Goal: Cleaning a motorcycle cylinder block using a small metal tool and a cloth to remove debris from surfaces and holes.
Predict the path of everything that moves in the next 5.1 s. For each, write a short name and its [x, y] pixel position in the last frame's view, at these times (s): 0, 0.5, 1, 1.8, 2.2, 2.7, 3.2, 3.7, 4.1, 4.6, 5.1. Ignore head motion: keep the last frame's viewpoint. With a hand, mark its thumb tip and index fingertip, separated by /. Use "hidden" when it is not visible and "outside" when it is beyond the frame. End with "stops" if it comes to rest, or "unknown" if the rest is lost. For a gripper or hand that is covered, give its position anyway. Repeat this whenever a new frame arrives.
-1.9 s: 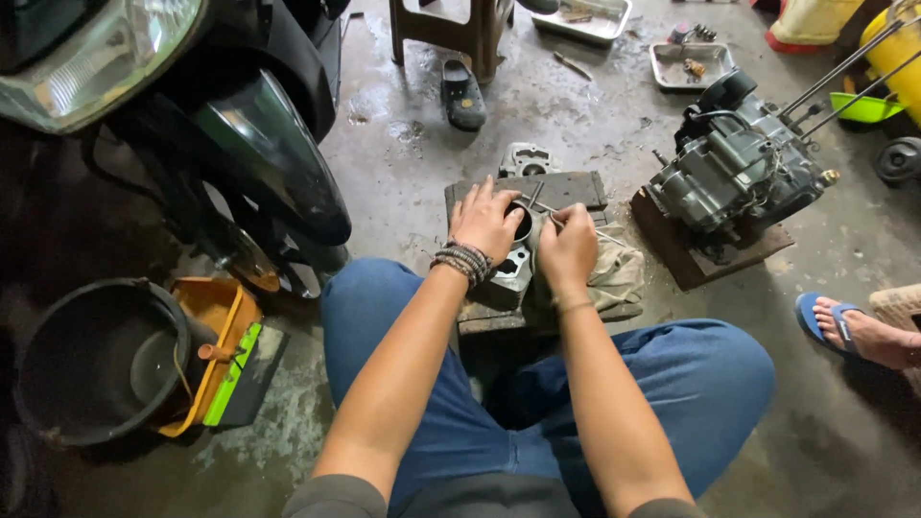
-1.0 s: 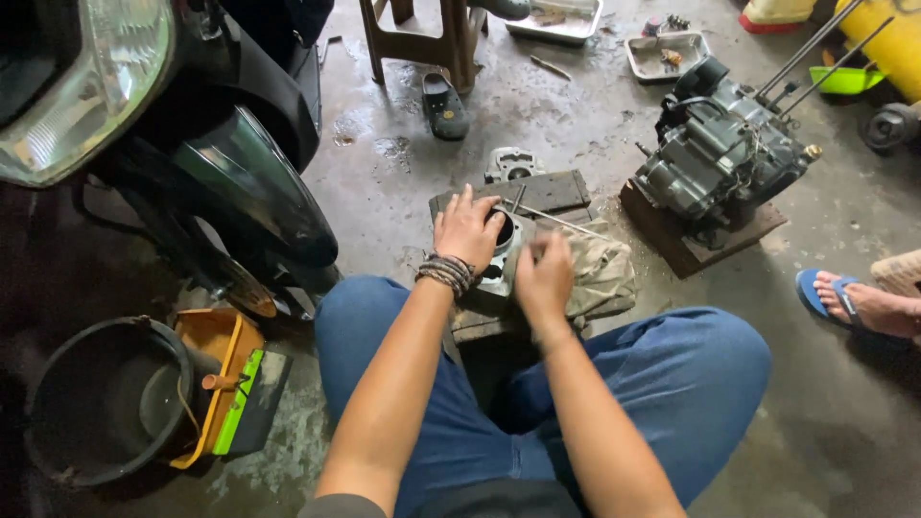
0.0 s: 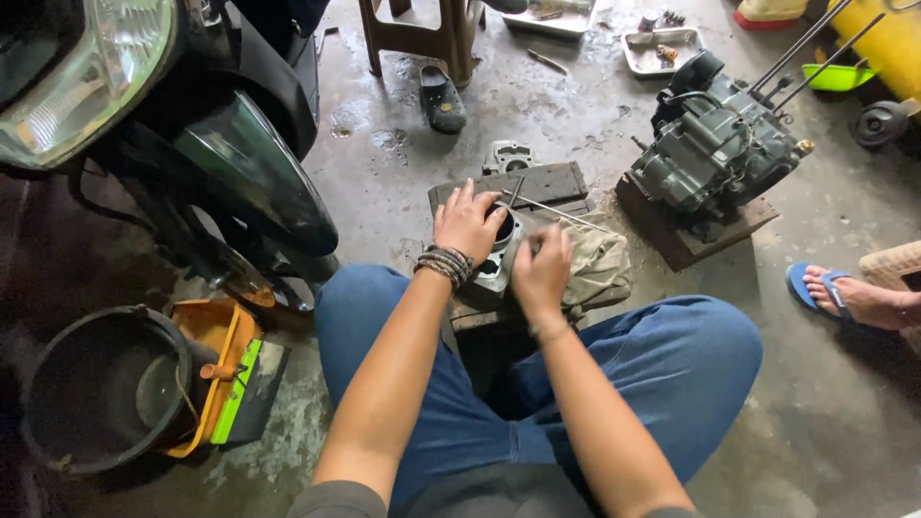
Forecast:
dirty beige cloth: [587, 265] [566, 263] [568, 262] [582, 258] [587, 258] stops
left hand: [502, 211]/[499, 197] [502, 252]/[499, 200] [516, 243]/[490, 202] [517, 217]/[494, 207] [517, 213]/[494, 205] [518, 212]/[495, 205] [520, 212]/[497, 208] [512, 207]/[492, 204] stops
right hand: [524, 244]/[530, 240] [604, 217]/[600, 223] [569, 245]/[574, 237] [533, 280]/[545, 262] [535, 264]/[543, 245] [535, 271]/[548, 247] [536, 272]/[545, 249] [532, 247]/[542, 225] [518, 207]/[532, 192] stops

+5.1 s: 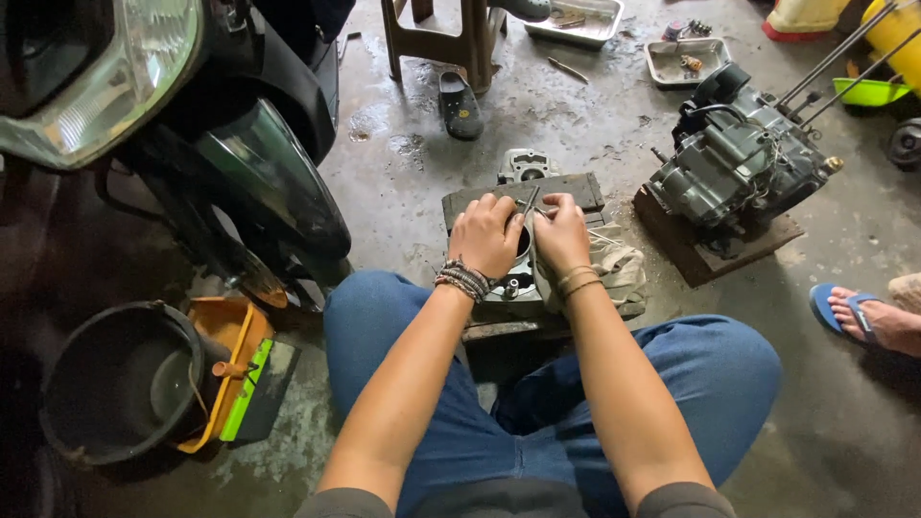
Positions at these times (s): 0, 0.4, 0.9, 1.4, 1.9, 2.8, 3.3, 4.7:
left hand: [522, 218]/[512, 216] [523, 217]/[510, 215] [525, 216]/[513, 214] [525, 214]/[514, 213] [517, 212]/[506, 212] [515, 212]/[504, 212] [517, 212]/[506, 212] [531, 241]/[490, 213]
right hand: [533, 218]/[543, 204] [544, 280]/[555, 250] [545, 279]/[551, 253] [547, 230]/[551, 208] [523, 205]/[540, 181] [538, 262]/[547, 229] [543, 263]/[551, 228] [546, 259]/[566, 229]

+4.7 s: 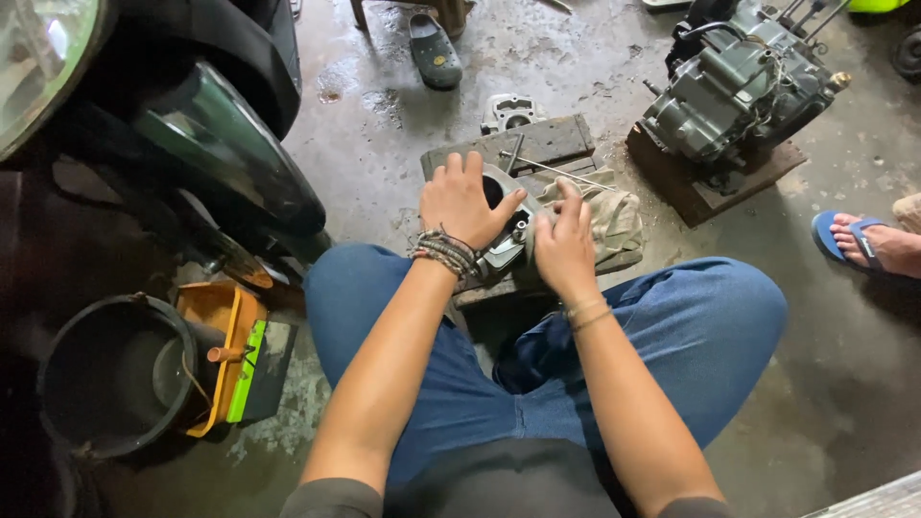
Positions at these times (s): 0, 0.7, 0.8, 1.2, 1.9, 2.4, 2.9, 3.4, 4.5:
dirty beige cloth: [600, 220] [561, 227] [552, 229] [530, 240] [567, 233] [573, 233] [567, 229] [587, 230] [583, 218]
metal T-handle tool: [553, 171] [553, 171] [553, 171] [553, 171] [553, 171] [553, 171] [553, 171] hidden [569, 153]
left hand: [520, 198]/[474, 173] [517, 184]/[472, 174] [517, 185]/[472, 175] [519, 186]/[474, 175] [517, 185]/[474, 177] [515, 184]/[471, 176] [513, 182]/[470, 177] [510, 196]/[469, 178] [494, 220]/[451, 188]
right hand: [538, 217]/[558, 182] [536, 223]/[550, 189] [535, 234]/[547, 199] [565, 197]/[581, 175] [540, 207]/[557, 175] [537, 221]/[559, 186] [538, 234]/[580, 198] [536, 213]/[566, 179] [583, 165]/[586, 153]

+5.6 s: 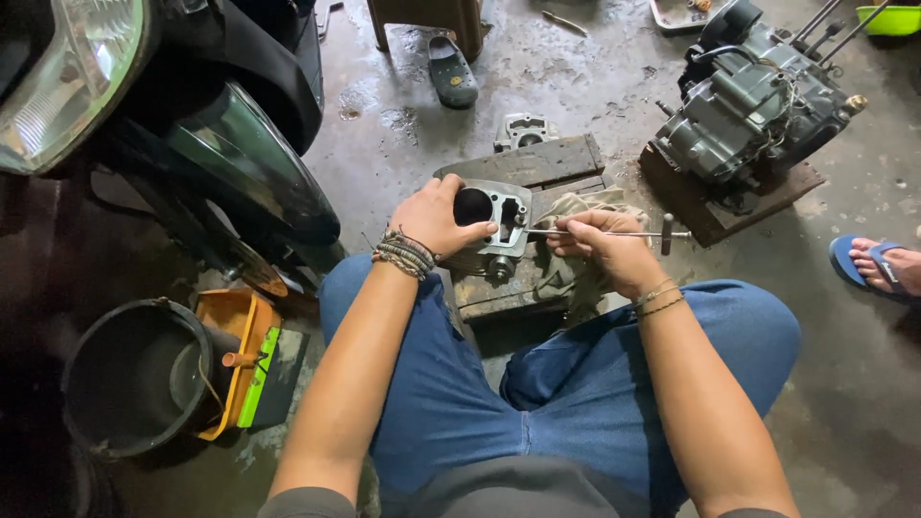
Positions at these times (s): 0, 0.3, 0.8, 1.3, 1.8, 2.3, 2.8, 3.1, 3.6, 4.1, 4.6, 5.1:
metal T-handle tool: [607, 233] [608, 233] [602, 244] [609, 243] [608, 246] [606, 248] [608, 250] [603, 258] [600, 274] [602, 268] [603, 262] [603, 256]
right hand: [573, 224]/[562, 225] [573, 224]/[563, 221] [567, 236]/[557, 230] [573, 229]/[563, 224] [570, 239]/[560, 233] [567, 234]/[557, 225] [565, 240]/[555, 232] [562, 242]/[551, 232] [552, 258]/[540, 247] [556, 254]/[542, 243] [562, 245]/[548, 233] [564, 237]/[551, 225]

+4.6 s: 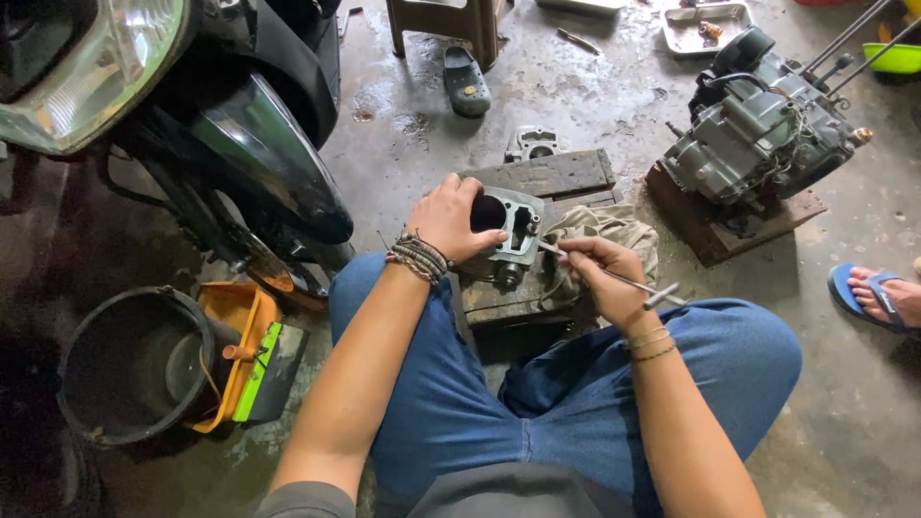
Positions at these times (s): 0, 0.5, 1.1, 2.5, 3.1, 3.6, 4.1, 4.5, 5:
right hand: [571, 255]/[559, 243] [574, 247]/[562, 234] [575, 250]/[564, 240] [573, 249]/[560, 245] [568, 256]/[556, 250] [561, 259]/[548, 256] [563, 259]/[549, 255] [570, 264]/[554, 261] [573, 270]/[555, 273]

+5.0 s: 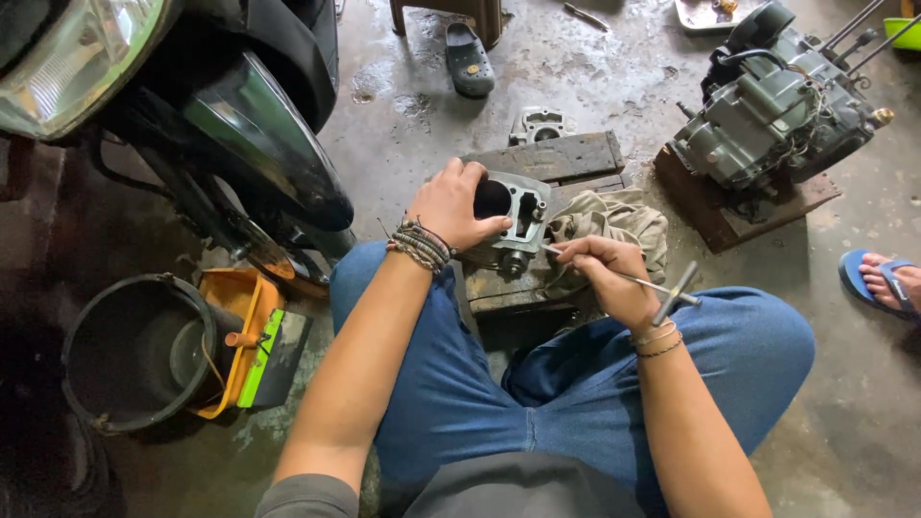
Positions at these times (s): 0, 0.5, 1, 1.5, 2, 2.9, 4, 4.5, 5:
right hand: [578, 258]/[560, 262] [576, 252]/[559, 252] [573, 256]/[556, 258] [567, 257]/[554, 255] [573, 255]/[555, 252] [572, 256]/[553, 254] [572, 253]/[552, 251] [570, 254]/[552, 249] [584, 250]/[562, 243]

